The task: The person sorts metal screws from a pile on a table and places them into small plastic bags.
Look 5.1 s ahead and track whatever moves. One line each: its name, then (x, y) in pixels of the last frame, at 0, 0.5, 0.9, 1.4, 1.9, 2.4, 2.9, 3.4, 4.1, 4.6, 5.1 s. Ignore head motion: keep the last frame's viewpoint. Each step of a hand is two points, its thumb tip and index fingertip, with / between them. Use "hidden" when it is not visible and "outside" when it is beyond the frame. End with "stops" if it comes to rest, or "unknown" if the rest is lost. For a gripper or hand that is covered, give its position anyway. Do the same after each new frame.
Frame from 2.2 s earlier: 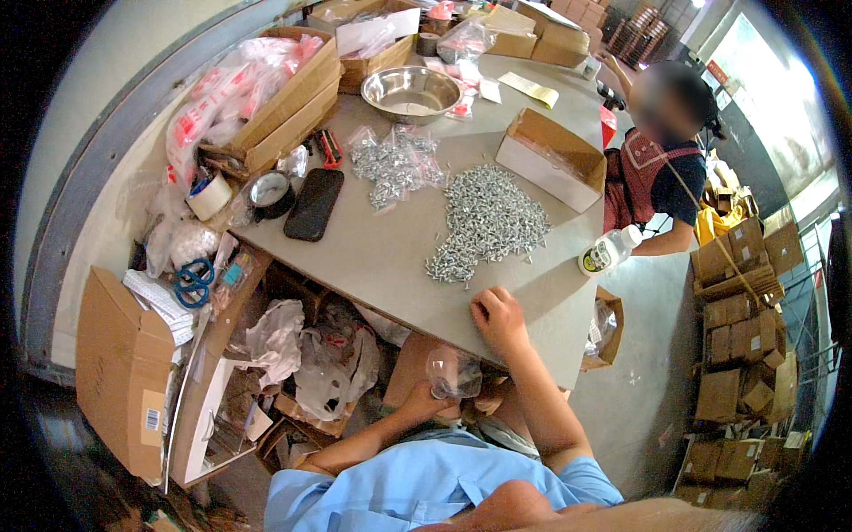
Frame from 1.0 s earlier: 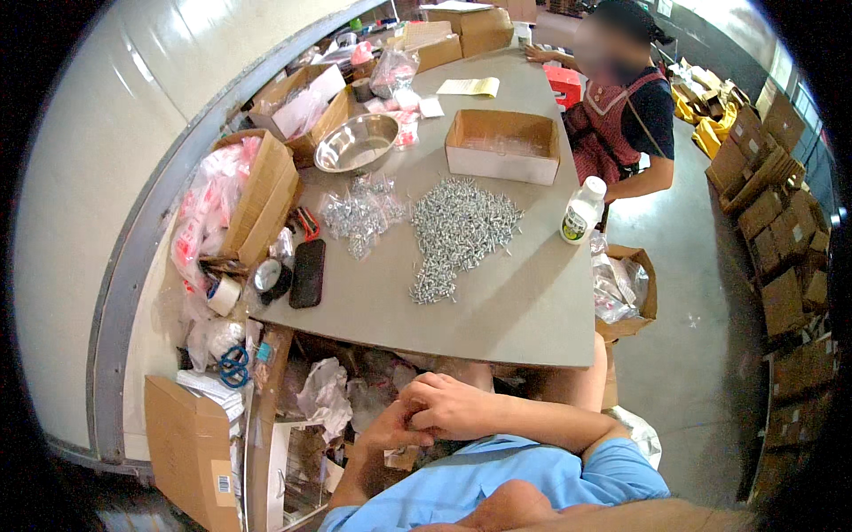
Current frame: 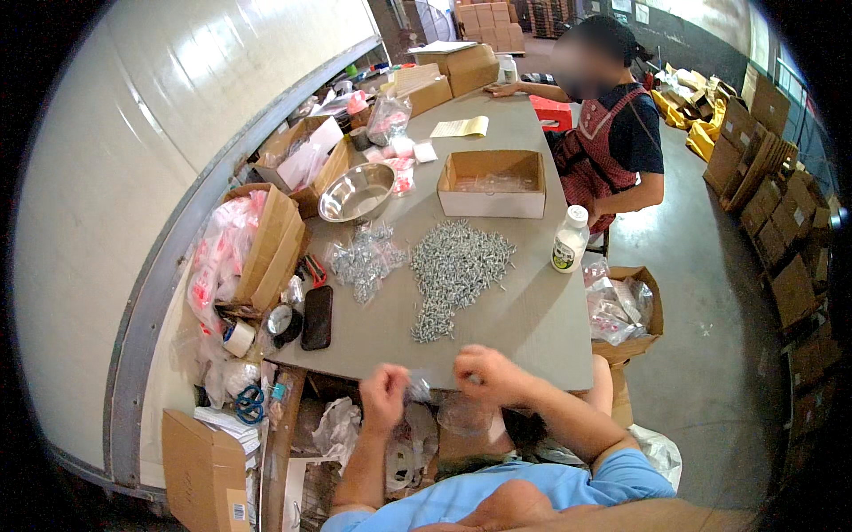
clear plastic funnel: (465, 414) (465, 414) (465, 414) (465, 414) (465, 414) (465, 414) (465, 414) (465, 414) (480, 413) (486, 413) (490, 414)
small clear plastic bag: (417, 387) (377, 244) hidden hidden hidden hidden hidden hidden hidden hidden hidden
small clear plastic bag: hidden hidden hidden hidden (461, 180) (457, 178) (432, 205) (381, 430) (473, 437) hidden hidden
small bunch of metal screws: hidden hidden hidden hidden hidden hidden hidden hidden (485, 359) (490, 362) (489, 392)
left hand: (400, 369)/(397, 373) (392, 265)/(389, 255) (368, 243)/(361, 240) (475, 186)/(474, 182) (463, 174)/(452, 173) (456, 166)/(453, 168) (431, 192)/(432, 196) (386, 414)/(380, 416) (485, 441)/(484, 435) (496, 435)/(484, 418) (499, 434)/(487, 422)
right hand: (461, 384)/(462, 377) (485, 270)/(490, 268) (493, 272)/(497, 272) (484, 278)/(488, 278) (481, 279)/(486, 278) (482, 281)/(485, 278) (449, 341)/(449, 301) (475, 369)/(467, 324) (495, 370)/(490, 339) (491, 369)/(490, 353) (490, 387)/(487, 376)

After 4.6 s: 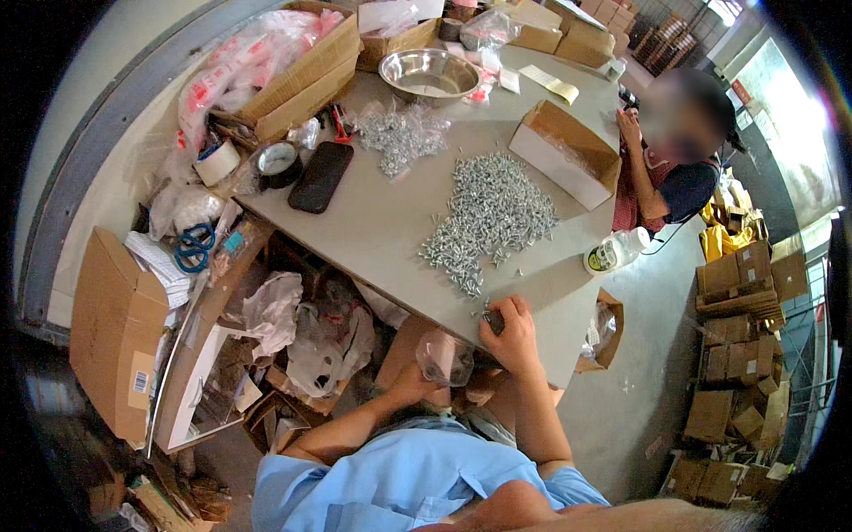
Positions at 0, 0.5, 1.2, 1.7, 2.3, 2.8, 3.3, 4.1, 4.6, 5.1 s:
small bunch of metal screws: (490, 317) (475, 345) hidden hidden hidden hidden hidden hidden hidden hidden
left hand: (449, 387)/(440, 362) (447, 386)/(438, 368) (446, 383)/(443, 373) (447, 383)/(446, 369) (446, 382)/(443, 374) (449, 382)/(444, 375) (446, 381)/(443, 372) (452, 377)/(445, 361) (433, 379)/(428, 356) (405, 393)/(415, 348)
right hand: (487, 323)/(495, 308) (478, 341)/(481, 328) (466, 335)/(469, 325) (473, 297)/(479, 283) (468, 305)/(477, 295) (467, 297)/(478, 291) (477, 281)/(490, 269) (467, 345)/(470, 335) (459, 343)/(461, 335) (403, 387)/(399, 373)

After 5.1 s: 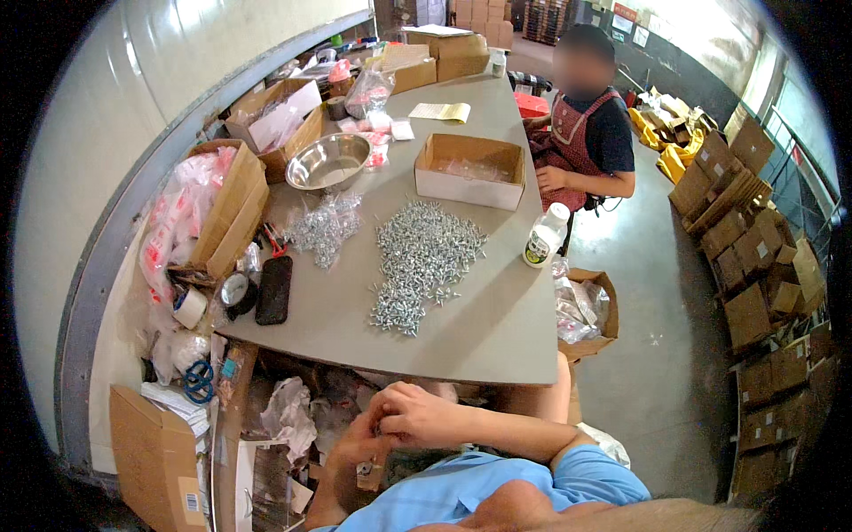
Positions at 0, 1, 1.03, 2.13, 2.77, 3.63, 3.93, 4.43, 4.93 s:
small clear plastic bag: hidden (360, 345) (354, 328) hidden hidden hidden hidden hidden hidden
small clear plastic bag: hidden hidden hidden (469, 164) (377, 279) (350, 396) (370, 409) (370, 414) (430, 420)
left hand: (400, 442)/(398, 403) (349, 331)/(349, 337) (337, 312)/(337, 319) (469, 164)/(467, 159) (369, 273)/(367, 268) (346, 387)/(348, 383) (356, 396)/(358, 396) (372, 409)/(369, 406) (447, 420)/(433, 394)
right hand: (396, 438)/(388, 427) (428, 357)/(428, 350) (430, 344)/(431, 338) (452, 282)/(456, 282) (432, 326)/(419, 308) (446, 352)/(446, 320) (444, 357)/(441, 331) (447, 354)/(448, 330) (447, 356)/(448, 336)

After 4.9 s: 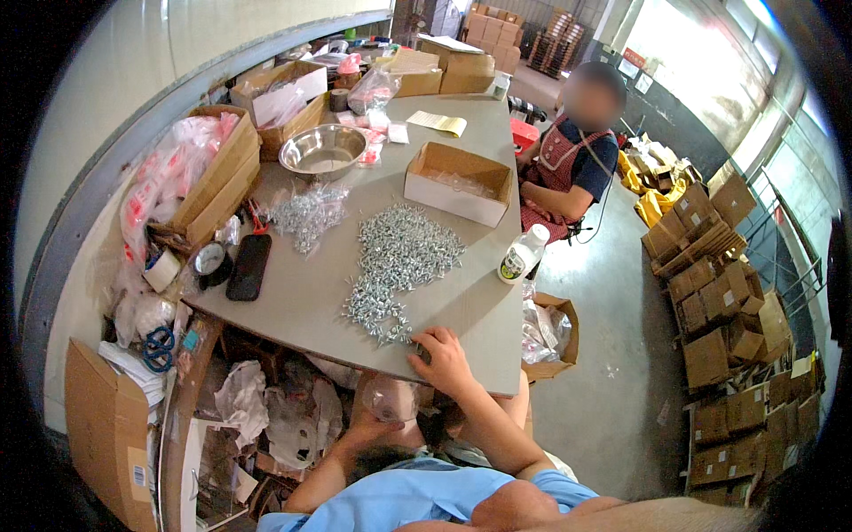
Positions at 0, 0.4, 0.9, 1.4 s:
left hand: (405, 421)/(392, 395) (408, 418)/(398, 409) (407, 415)/(398, 408) (406, 421)/(397, 416)
right hand: (413, 357)/(417, 337) (417, 355)/(418, 337) (427, 347)/(427, 332) (442, 343)/(439, 332)

